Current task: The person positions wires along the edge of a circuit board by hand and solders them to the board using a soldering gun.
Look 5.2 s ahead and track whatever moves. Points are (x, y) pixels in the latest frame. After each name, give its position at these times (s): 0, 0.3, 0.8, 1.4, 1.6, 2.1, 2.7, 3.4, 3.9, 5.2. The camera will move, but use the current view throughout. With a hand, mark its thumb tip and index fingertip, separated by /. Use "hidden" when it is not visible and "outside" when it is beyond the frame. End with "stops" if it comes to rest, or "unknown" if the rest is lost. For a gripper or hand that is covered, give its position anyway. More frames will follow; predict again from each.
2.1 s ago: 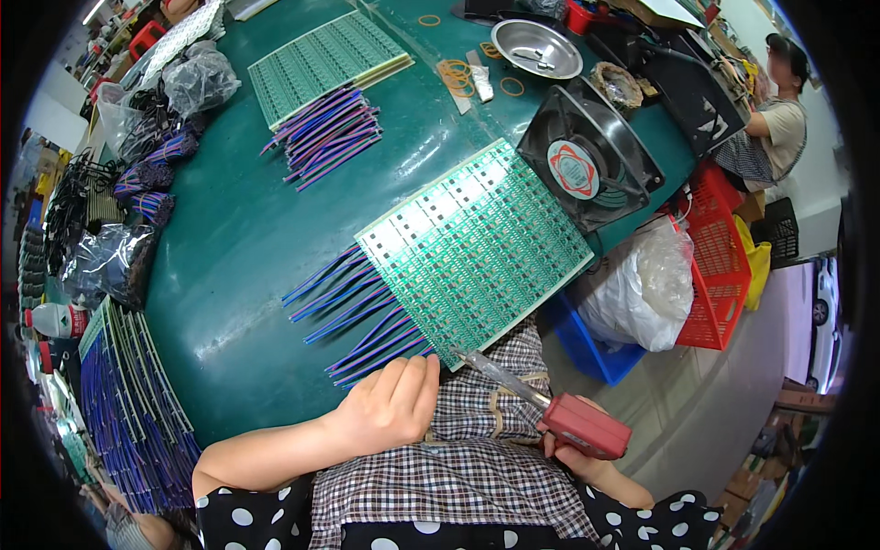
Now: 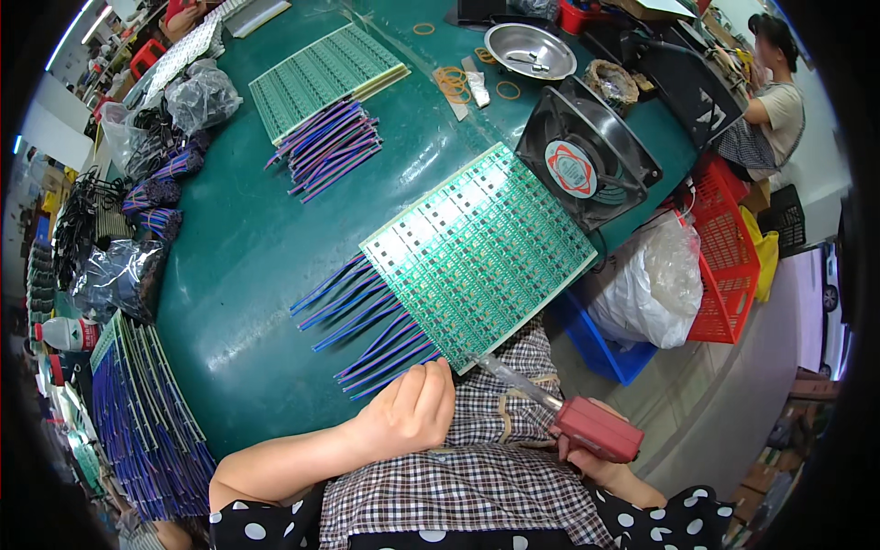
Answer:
red soldering gun: (587, 423) (588, 418) (572, 398) (562, 357) (567, 351) (567, 339) (579, 331) (597, 340) (600, 344) (581, 337)
left hand: (432, 382)/(436, 363) (424, 393)/(435, 366) (422, 400)/(428, 364) (420, 386)/(429, 368) (419, 391)/(427, 370) stops
right hand: (555, 455)/(572, 406) (565, 454)/(570, 401) (539, 431)/(547, 389) (547, 385)/(543, 344) (545, 382)/(551, 342) (551, 361)/(557, 325) (558, 363)/(561, 330) (572, 366)/(578, 338) (568, 370)/(581, 333) (563, 365)/(565, 331)

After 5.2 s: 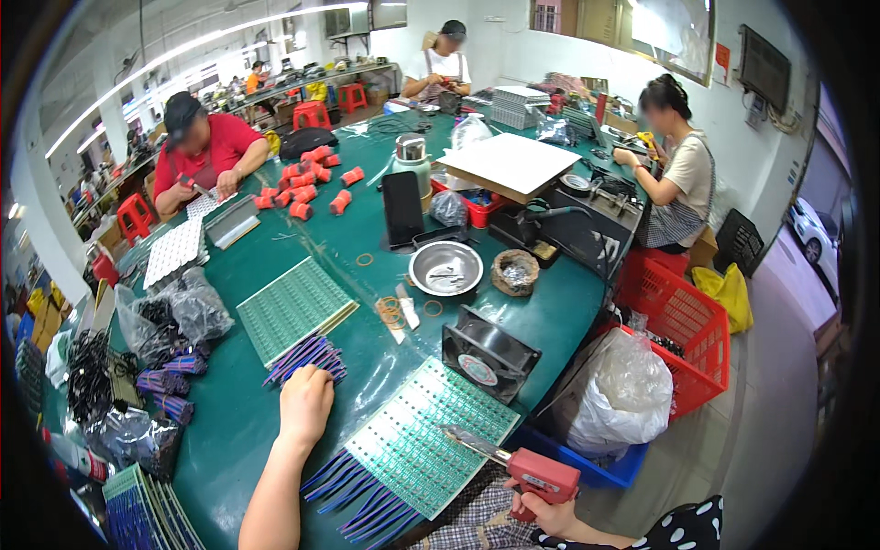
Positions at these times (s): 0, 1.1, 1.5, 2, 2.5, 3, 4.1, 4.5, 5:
red soldering gun: (535, 472) (519, 461) (519, 457) (521, 459) (521, 459) (524, 473) (619, 268) (736, 240) (705, 358)
left hand: (331, 385)/(329, 383) (312, 373)/(314, 376) (315, 373)/(316, 375) (313, 373)/(316, 375) (315, 371)/(317, 373) (310, 369)/(314, 370) (316, 371)/(318, 374) (325, 365)/(328, 368) (333, 362)/(337, 364)
right hand: (524, 496)/(520, 472) (510, 482)/(507, 459) (508, 480)/(501, 467) (511, 478)/(507, 462) (510, 483)/(505, 464) (513, 500)/(519, 464) (611, 300)/(614, 277) (732, 290)/(730, 261) (693, 409)/(694, 357)

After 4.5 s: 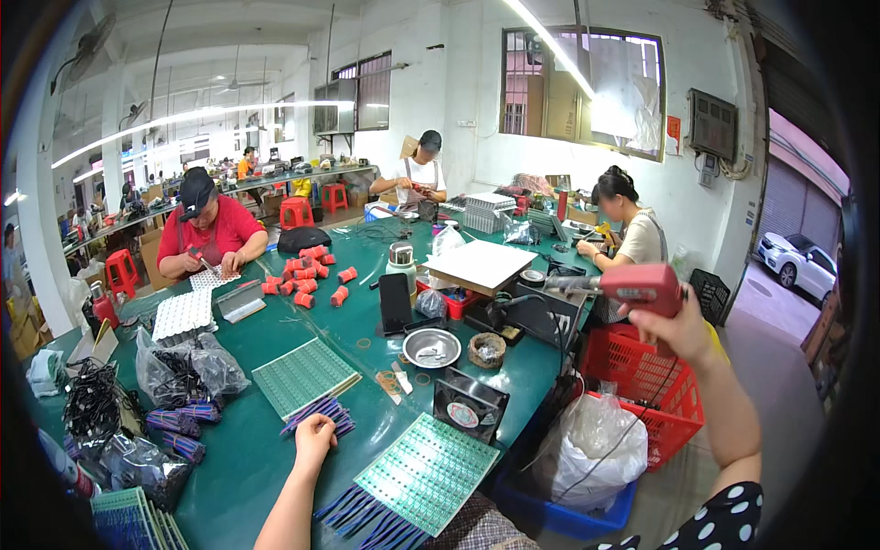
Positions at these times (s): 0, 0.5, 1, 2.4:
red soldering gun: (631, 287) (619, 363) (564, 460) (513, 506)
left hand: (331, 425)/(334, 428) (338, 423)/(341, 426) (337, 422)/(339, 425) outside/(416, 537)
right hand: (633, 318)/(631, 302) (620, 397)/(614, 366) (561, 484)/(557, 455) (509, 537)/(499, 515)

